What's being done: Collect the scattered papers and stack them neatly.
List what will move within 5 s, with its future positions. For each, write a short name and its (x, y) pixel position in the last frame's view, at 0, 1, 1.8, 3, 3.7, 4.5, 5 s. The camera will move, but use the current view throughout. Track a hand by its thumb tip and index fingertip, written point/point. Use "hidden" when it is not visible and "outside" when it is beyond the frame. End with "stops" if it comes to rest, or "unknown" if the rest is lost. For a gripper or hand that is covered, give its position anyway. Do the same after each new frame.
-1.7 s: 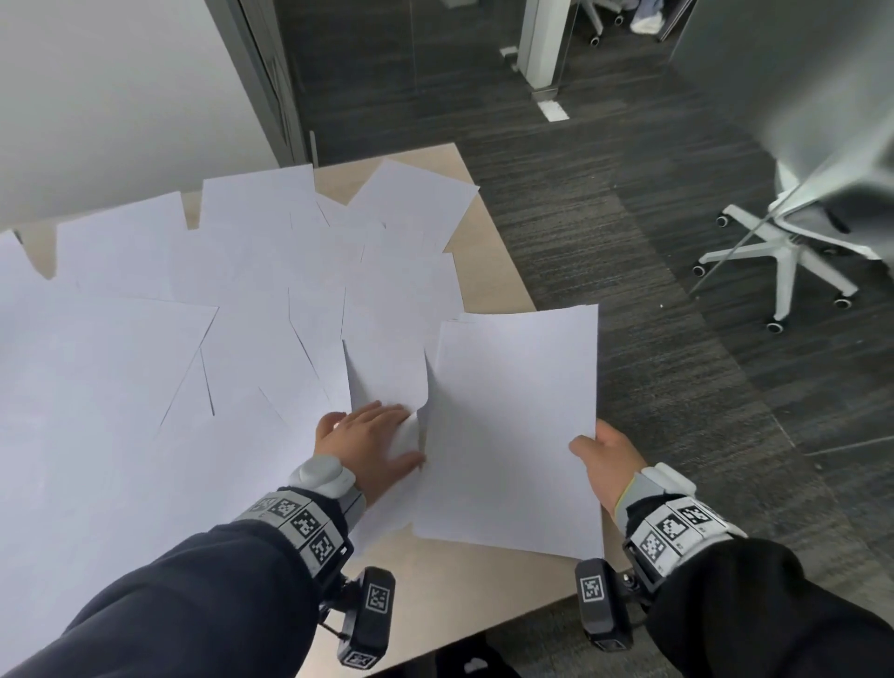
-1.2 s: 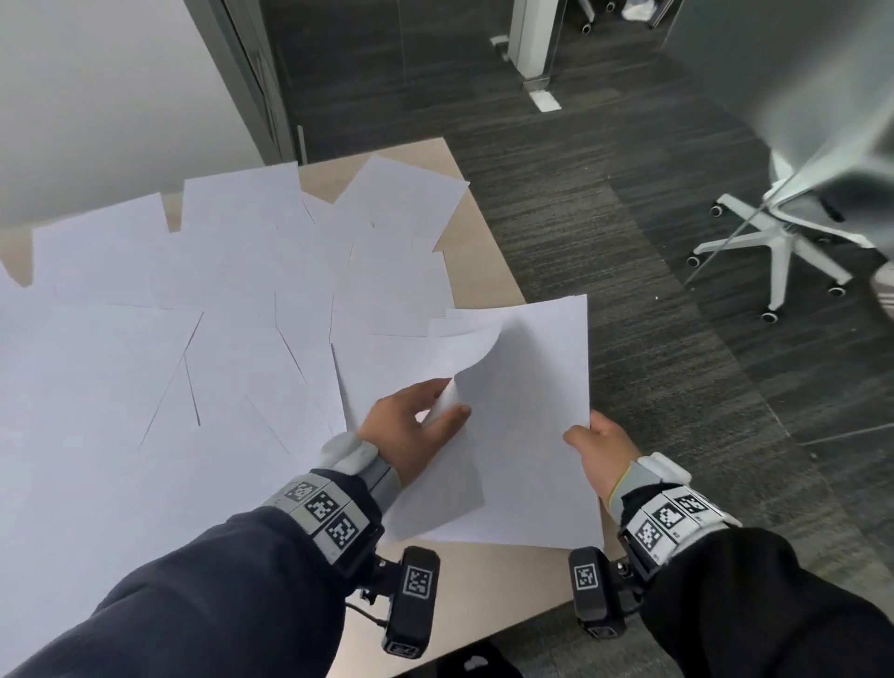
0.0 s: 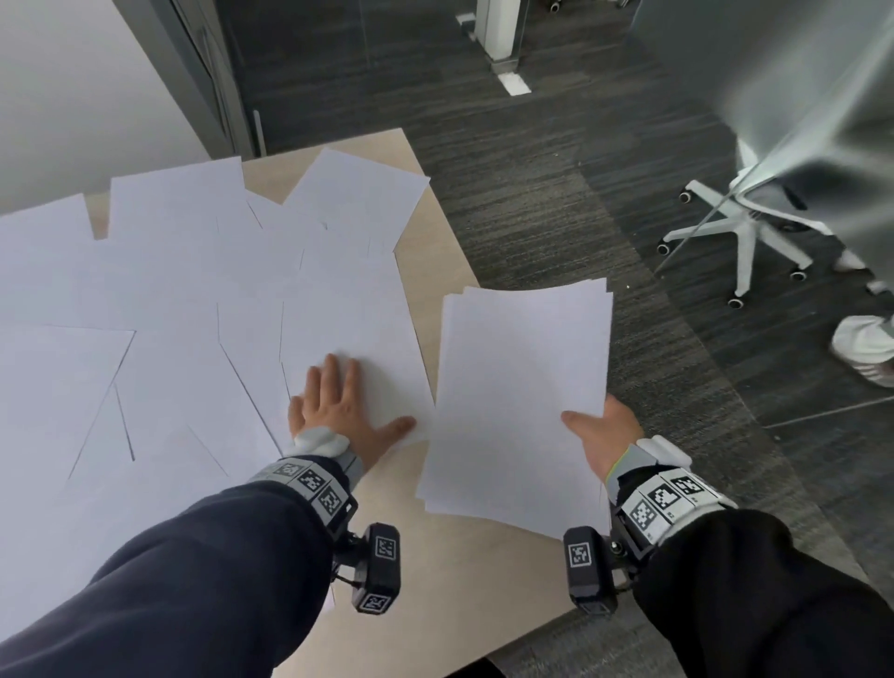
stack of white papers: (520, 405) (499, 439) (452, 343) (464, 353) (464, 352) (467, 355) (467, 364)
white paper sheet: (352, 350) (437, 398) hidden hidden hidden hidden hidden
left hand: (408, 413)/(349, 356) (462, 460)/(449, 411) (361, 355)/(358, 352) (370, 398)/(383, 383) (359, 309)/(353, 275) (371, 402)/(351, 302) (345, 363)/(327, 334)
right hand: (565, 415)/(565, 400) (533, 406)/(527, 405) (510, 410)/(497, 383) (502, 411)/(492, 399) (505, 383)/(500, 372) (505, 386)/(501, 377) (503, 399)/(499, 385)

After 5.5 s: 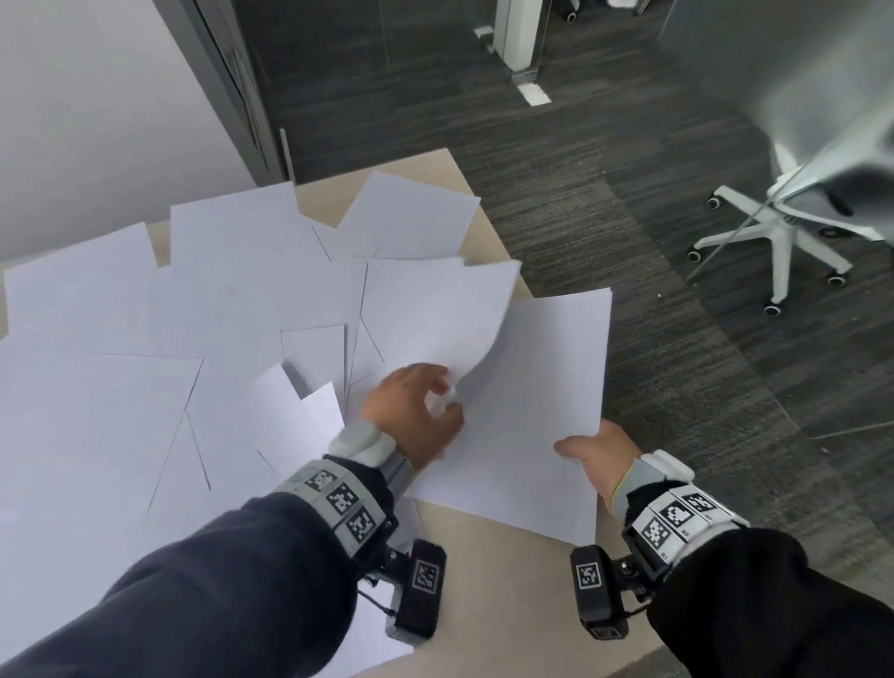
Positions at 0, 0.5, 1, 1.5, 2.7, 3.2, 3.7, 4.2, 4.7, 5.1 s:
stack of white papers: (528, 417) (531, 437) (532, 448) (540, 466) (547, 397) (543, 406) (546, 412) (557, 426) (540, 419) (542, 489)
white paper sheet: (426, 343) (475, 420) hidden hidden hidden hidden hidden hidden hidden hidden
left hand: (456, 402)/(451, 388) (532, 485)/(513, 424) (485, 468)/(455, 399) (475, 455)/(453, 403) (444, 415)/(451, 397) (461, 460)/(461, 421) (456, 411)/(440, 347) (440, 357)/(460, 353) (439, 410)/(446, 411) (463, 482)/(462, 477)
right hand: (552, 449)/(551, 427) (568, 434)/(567, 442) (569, 461)/(570, 455) (583, 469)/(584, 457) (594, 455)/(600, 459) (572, 469)/(579, 455) (574, 474)/(579, 465) (567, 484)/(575, 465) (590, 489)/(576, 471) (608, 513)/(597, 485)

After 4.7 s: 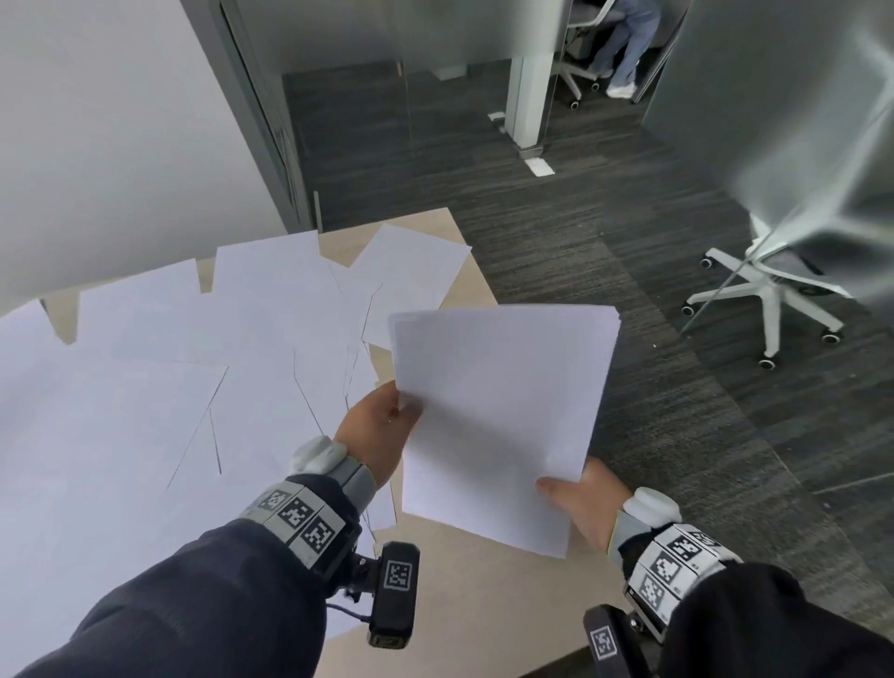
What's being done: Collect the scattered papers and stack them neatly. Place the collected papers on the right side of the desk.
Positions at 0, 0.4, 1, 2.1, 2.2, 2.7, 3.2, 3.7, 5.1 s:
stack of white papers: (500, 419) (506, 489) (489, 461) stops
stack of white papers: hidden hidden (272, 562) (198, 603) (196, 603) (201, 568) (247, 468) (321, 411) (211, 508)
white paper sheet: hidden hidden hidden (101, 472) (101, 472) (101, 472) (101, 472) (101, 472) (131, 539)
left hand: (412, 402)/(418, 404) (435, 476)/(435, 473) (252, 528)/(248, 519) (102, 599)/(66, 582) (105, 601)/(67, 589) (90, 576)/(93, 576) (159, 486)/(167, 493) (174, 488)/(147, 469) (97, 547)/(79, 518)
right hand: (540, 481)/(529, 466) (560, 508)/(552, 485) (484, 448)/(487, 454) (237, 583)/(243, 525) (237, 582)/(243, 524) (247, 530)/(264, 490) (291, 488)/(292, 488) (360, 446)/(349, 444) (242, 522)/(239, 521)

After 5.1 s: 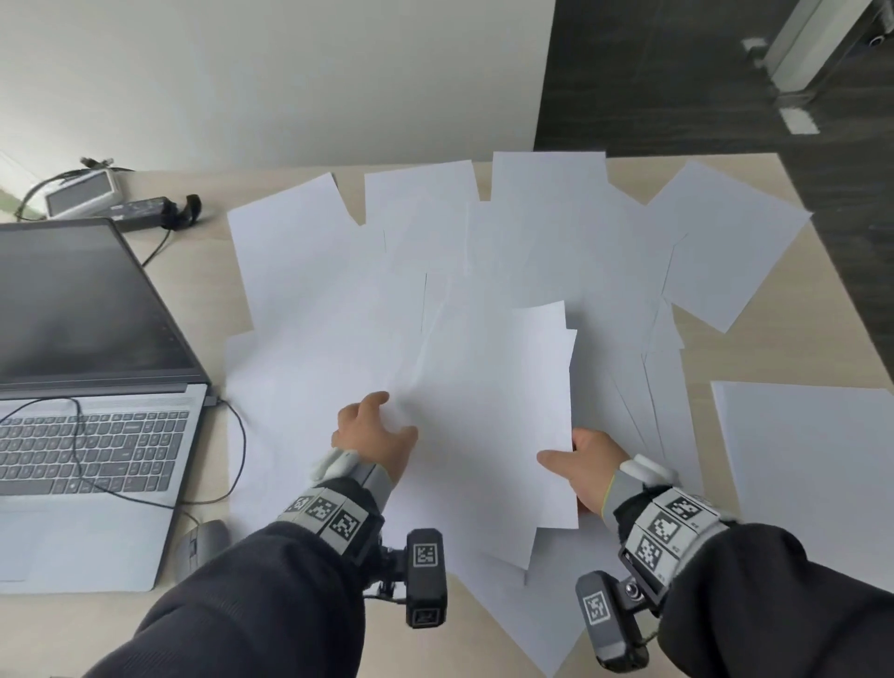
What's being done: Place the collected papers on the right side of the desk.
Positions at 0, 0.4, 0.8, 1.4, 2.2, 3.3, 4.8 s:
stack of white papers: (496, 426) (472, 459) (476, 462) (536, 379) (578, 447) (695, 391) (793, 480)
white paper sheet: hidden hidden hidden hidden hidden (653, 552) (634, 453)
left hand: (408, 429)/(386, 395) (407, 413)/(404, 426) (421, 435)/(427, 424) (447, 412)/(459, 399) (515, 462)/(506, 450) (608, 429)/(601, 386) (637, 507)/(589, 448)
right hand: (541, 454)/(538, 453) (541, 464)/(539, 465) (534, 471)/(547, 473) (583, 434)/(638, 452) (639, 456)/(645, 467) (733, 442)/(798, 474) (864, 511)/(851, 497)

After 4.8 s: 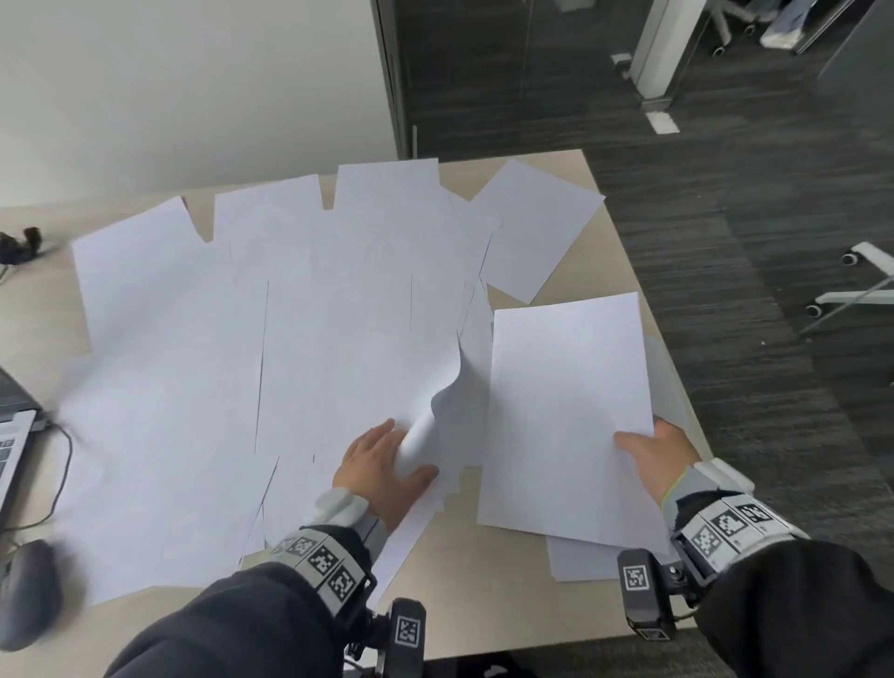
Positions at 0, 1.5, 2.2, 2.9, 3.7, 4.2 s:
stack of white papers: (570, 419) (518, 418) (525, 428) (573, 416) (575, 430) (580, 437)
white paper sheet: (335, 370) (335, 370) (453, 374) hidden hidden hidden
white paper sheet: hidden hidden hidden (384, 394) (384, 394) (402, 376)
left hand: (432, 461)/(401, 418) (385, 424)/(334, 374) (467, 440)/(445, 393) (415, 435)/(370, 382) (437, 459)/(394, 393) (411, 431)/(388, 396)
right hand: (618, 436)/(610, 426) (557, 420)/(551, 411) (559, 391)/(548, 404) (614, 429)/(609, 420) (617, 443)/(614, 432) (624, 452)/(621, 438)

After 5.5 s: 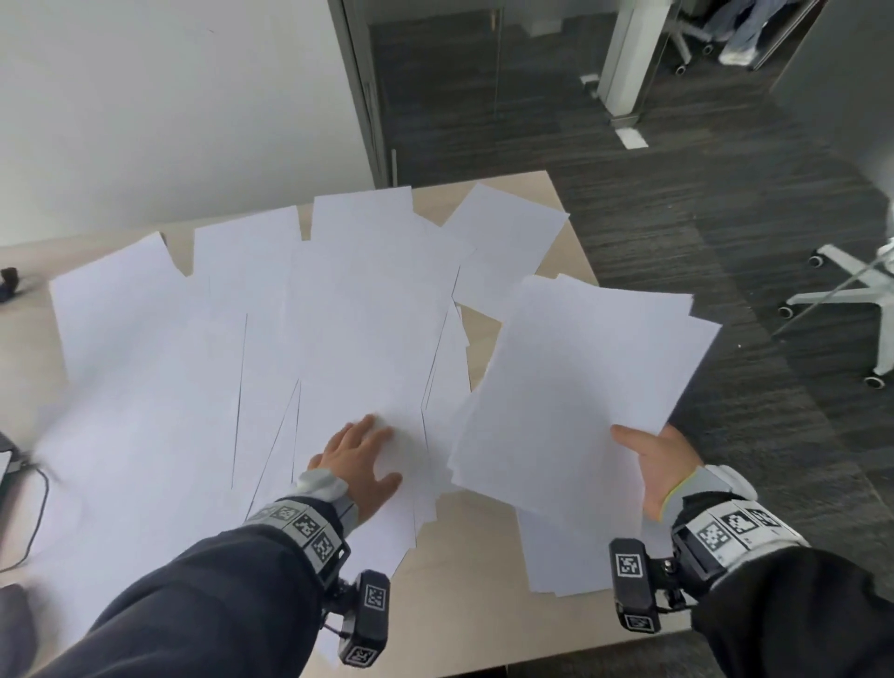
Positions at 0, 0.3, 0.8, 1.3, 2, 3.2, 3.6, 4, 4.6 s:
stack of white papers: (573, 405) (547, 412) (538, 380) (523, 369) (510, 378) (519, 379) (550, 377) (596, 389) (593, 390)
white paper sheet: (500, 245) (500, 245) (500, 245) (500, 245) (500, 245) (500, 245) (500, 245) (490, 254) (523, 269)
white paper sheet: (370, 350) (370, 350) (370, 350) (389, 318) hidden hidden hidden hidden hidden
white paper sheet: hidden hidden hidden hidden (342, 312) (496, 343) hidden hidden hidden
left hand: (398, 470)/(389, 422) (385, 414)/(378, 395) (411, 389)/(375, 329) (386, 342)/(366, 327) (424, 360)/(400, 320) (514, 428)/(502, 377) (474, 348)/(467, 314) (508, 314)/(486, 274) (524, 296)/(512, 294)
right hand: (609, 431)/(608, 417) (588, 432)/(584, 420) (575, 403)/(570, 390) (555, 389)/(553, 375) (538, 387)/(537, 379) (554, 360)/(552, 368) (585, 401)/(581, 384) (637, 416)/(638, 401) (634, 421)/(636, 403)

